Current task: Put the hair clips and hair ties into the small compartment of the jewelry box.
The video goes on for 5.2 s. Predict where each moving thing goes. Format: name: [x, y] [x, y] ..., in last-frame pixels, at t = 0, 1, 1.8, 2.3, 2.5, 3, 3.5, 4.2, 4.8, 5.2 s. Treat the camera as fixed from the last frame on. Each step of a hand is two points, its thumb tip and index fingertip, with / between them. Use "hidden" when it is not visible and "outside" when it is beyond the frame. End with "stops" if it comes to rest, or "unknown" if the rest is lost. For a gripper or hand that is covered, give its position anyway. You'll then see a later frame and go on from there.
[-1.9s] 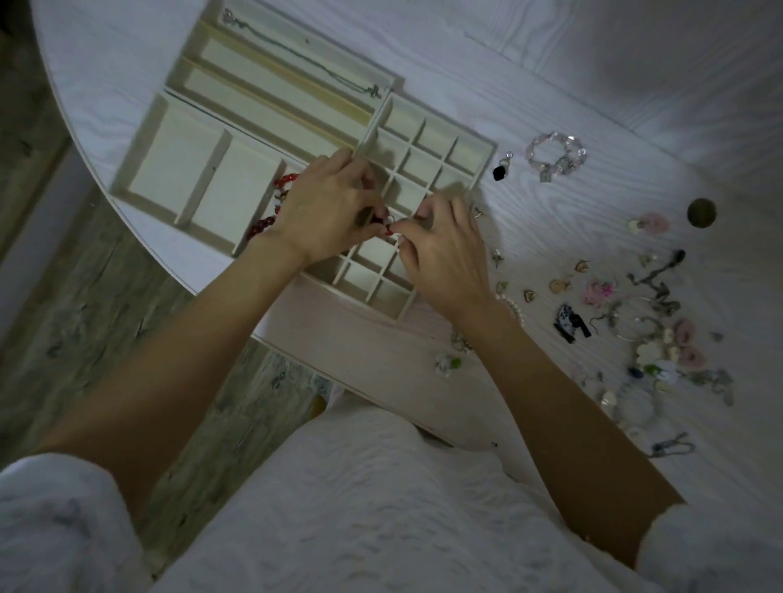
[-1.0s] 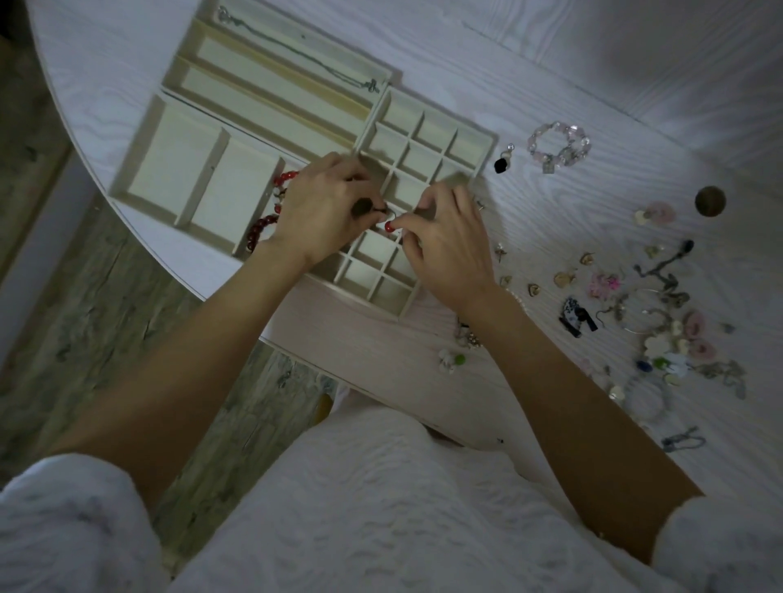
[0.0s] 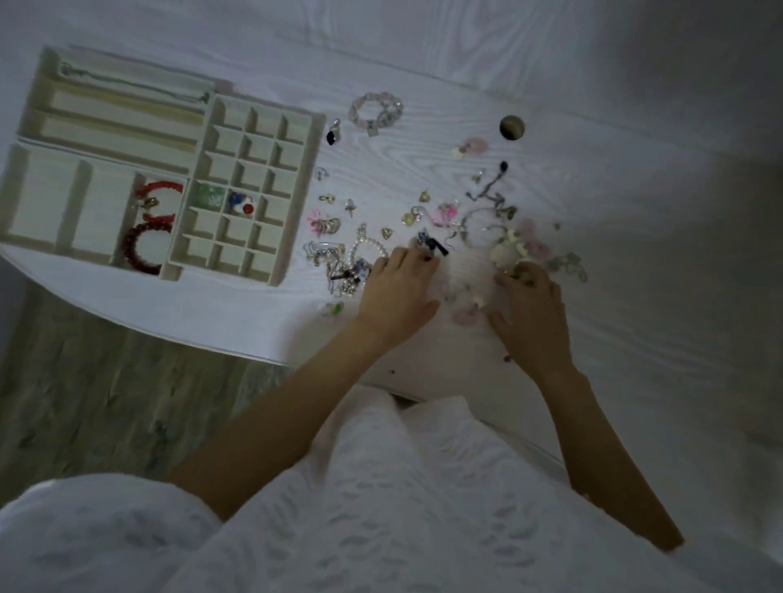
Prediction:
white flower clip with red center: [505, 254] [477, 271] [238, 221] [244, 211] [238, 207] [242, 207] [247, 212] stops
left hand: [439, 295]/[435, 251] [459, 276]/[456, 271] [220, 219]/[220, 218] [229, 197]/[229, 196] [208, 193]/[215, 186] [220, 227]/[231, 208] [218, 228]/[238, 215] [227, 217]/[231, 215] stops
right hand: [494, 310]/[501, 279] [475, 277]/[482, 278] [254, 216]/[257, 212] [242, 202]/[248, 195] [258, 182]/[254, 176] [258, 207]/[254, 202] [255, 207]/[245, 198] [243, 218]/[250, 203] [250, 206]/[255, 196] [232, 222]/[249, 200]

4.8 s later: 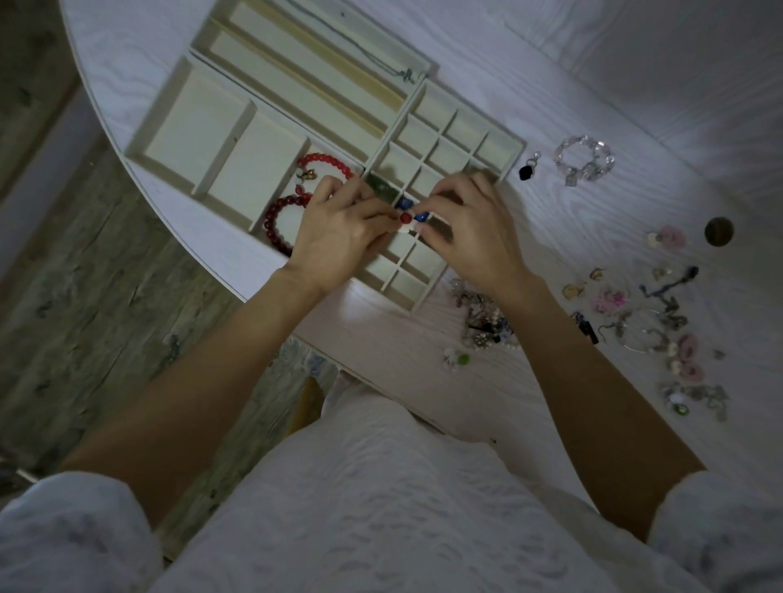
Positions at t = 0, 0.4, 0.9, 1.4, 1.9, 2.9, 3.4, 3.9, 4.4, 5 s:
bright pink flower clip: [611, 300] [611, 300] [611, 300] [611, 300] [611, 300] [611, 300] [611, 300] [611, 300] [602, 299] [618, 322]
left hand: [396, 215]/[395, 216] [395, 222]/[394, 221] [397, 218]/[400, 214] [396, 212]/[402, 207] [396, 215]/[406, 196] [409, 216]/[408, 197] [406, 208]/[403, 193] [531, 358]/[531, 327] [563, 343]/[555, 321] [586, 323]/[587, 305]
right hand: [420, 221]/[423, 207] [399, 234]/[414, 208] [409, 235]/[427, 207] [416, 227]/[426, 208] [429, 213]/[425, 200] [426, 222]/[433, 211] [463, 227]/[462, 208] [571, 390]/[582, 360] [599, 304]/[611, 280] [641, 320]/[642, 307]

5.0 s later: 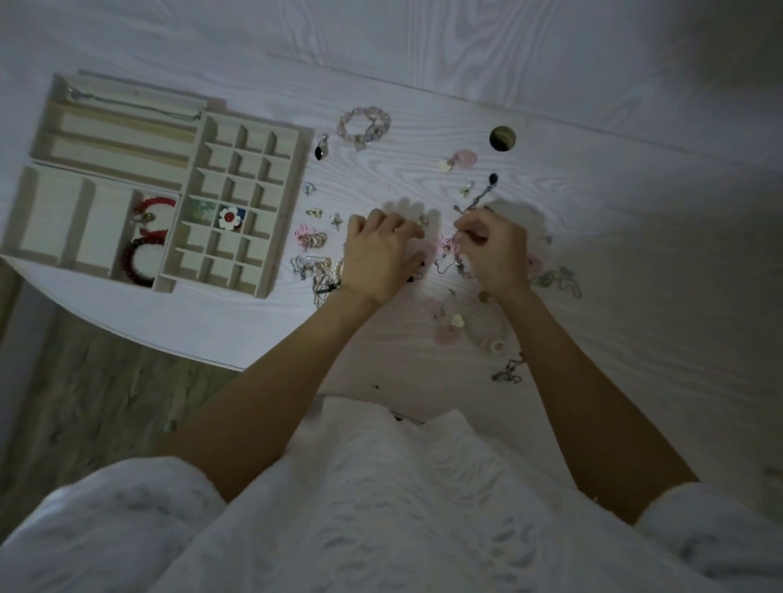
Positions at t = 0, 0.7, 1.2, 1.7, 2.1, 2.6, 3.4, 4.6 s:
bright pink flower clip: [448, 246] [436, 241] [433, 234] [286, 277] [249, 248] [257, 252] stops
left hand: [415, 256]/[411, 240] [412, 243]/[412, 233] [416, 254]/[406, 245] [282, 278]/[281, 271] [236, 246]/[243, 238] [229, 269]/[244, 249] [233, 268]/[252, 259] [463, 260]/[468, 238]
right hand: [463, 236]/[457, 225] [476, 238]/[469, 232] [454, 224]/[454, 227] [300, 280]/[299, 272] [254, 248]/[251, 242] [264, 247]/[265, 242] [266, 248]/[267, 236] [524, 274]/[533, 243]

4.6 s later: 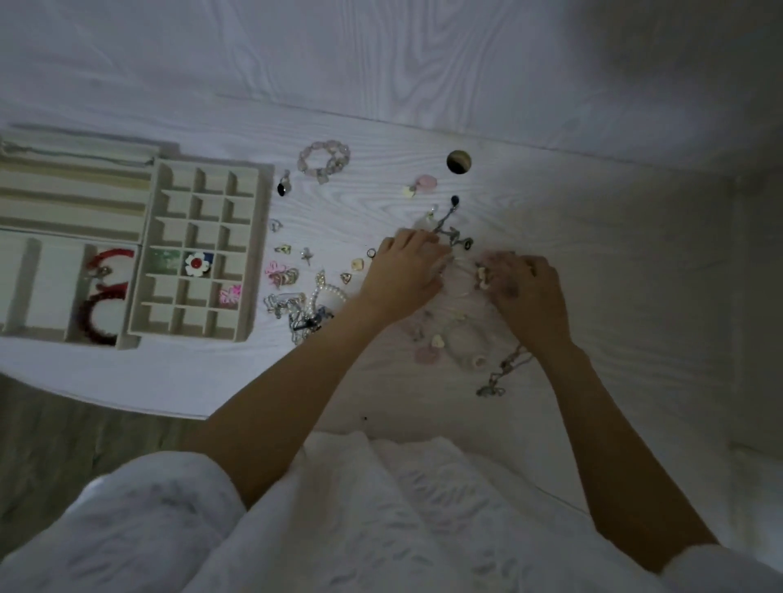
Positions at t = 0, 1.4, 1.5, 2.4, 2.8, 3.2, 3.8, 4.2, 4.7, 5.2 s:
pale pink ring clip with cream heart: [495, 284] [220, 328] [220, 329] [219, 325] [214, 327] [223, 319] [213, 327] [212, 329] [215, 325] [217, 321]
left hand: [436, 283]/[437, 260] [200, 339]/[207, 324] [202, 335]/[213, 318] [190, 355]/[217, 324] [169, 347]/[199, 316] [201, 323]/[215, 321] [186, 359]/[206, 321] [193, 327]/[197, 323] [197, 330]/[205, 322] [196, 333]/[209, 313]
right hand: [495, 289]/[498, 259] [237, 333]/[225, 328] [233, 333]/[223, 328] [226, 342]/[236, 335] [226, 332]/[237, 324] [225, 334]/[243, 331] [223, 319]/[231, 319] [218, 324]/[222, 319] [219, 325]/[224, 319] [225, 327]/[232, 323]

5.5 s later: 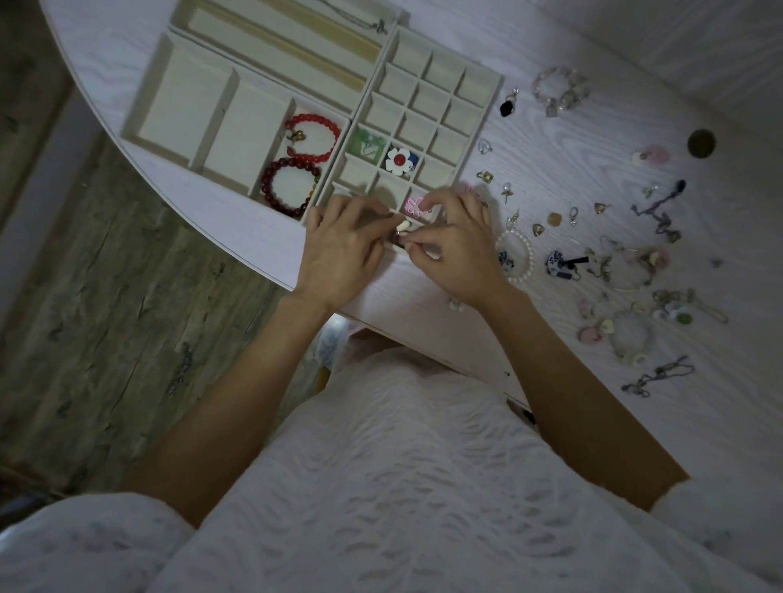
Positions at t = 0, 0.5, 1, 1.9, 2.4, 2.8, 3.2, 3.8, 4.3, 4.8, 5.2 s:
pale pink ring clip with cream heart: [593, 333] [593, 333] [593, 333] [593, 333] [587, 321] [609, 320] [441, 239] [402, 232] [407, 235] stops
left hand: [382, 233]/[396, 216] [378, 236]/[392, 220] [379, 240]/[396, 225] [568, 316]/[573, 295] [562, 336]/[566, 324] [602, 327]/[582, 317] [429, 241]/[433, 237] [380, 222]/[384, 213] [399, 231]/[382, 226] [406, 238]/[405, 237] [385, 248]/[406, 234]
right hand: [407, 240]/[402, 244] [411, 237]/[410, 237] [406, 232]/[420, 235] [621, 333]/[626, 315] [630, 332]/[636, 307] [622, 323]/[612, 306] [460, 247]/[450, 231] [445, 225]/[433, 205] [414, 221]/[419, 212] [419, 235]/[422, 227] [440, 239]/[424, 237]

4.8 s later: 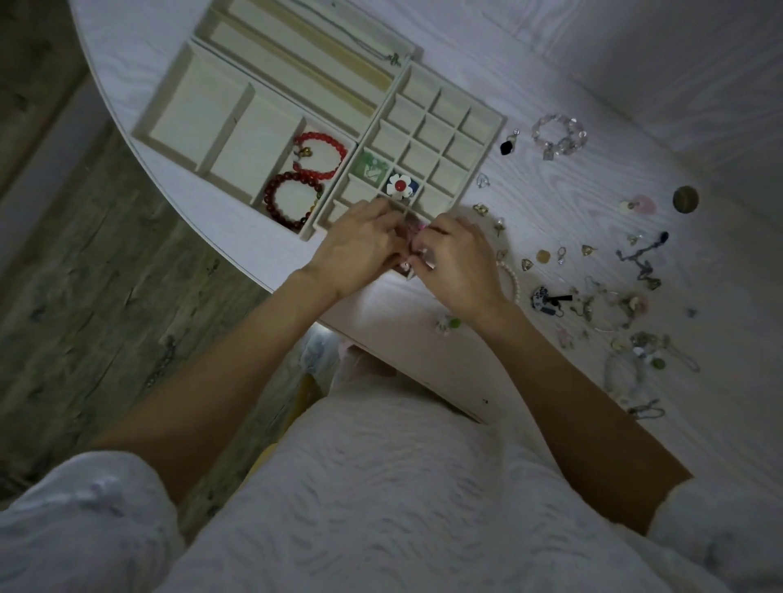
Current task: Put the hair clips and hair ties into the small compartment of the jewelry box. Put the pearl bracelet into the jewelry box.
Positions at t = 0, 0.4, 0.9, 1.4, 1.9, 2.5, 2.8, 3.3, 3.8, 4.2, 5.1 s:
white pearl bracelet: [503, 285] [503, 285] [503, 285] [503, 285] [503, 285] [503, 285] [503, 285] [503, 285] [513, 286] [562, 277] [257, 141]
left hand: [401, 260]/[400, 259] [379, 268]/[401, 256] [381, 273]/[400, 267] [376, 268]/[398, 264] [380, 265]/[402, 262] [384, 275]/[405, 266] [447, 261]/[448, 254] [495, 314]/[497, 303] [502, 296]/[500, 255] [529, 291]/[542, 271] [239, 153]/[246, 123]
right hand: [413, 258]/[417, 251] [432, 265]/[418, 260] [425, 258]/[420, 257] [409, 249]/[411, 249] [420, 252]/[418, 247] [438, 267]/[420, 252] [538, 309]/[529, 291] [541, 292]/[543, 287] [530, 279]/[527, 274] [596, 264]/[590, 265] [279, 133]/[280, 120]

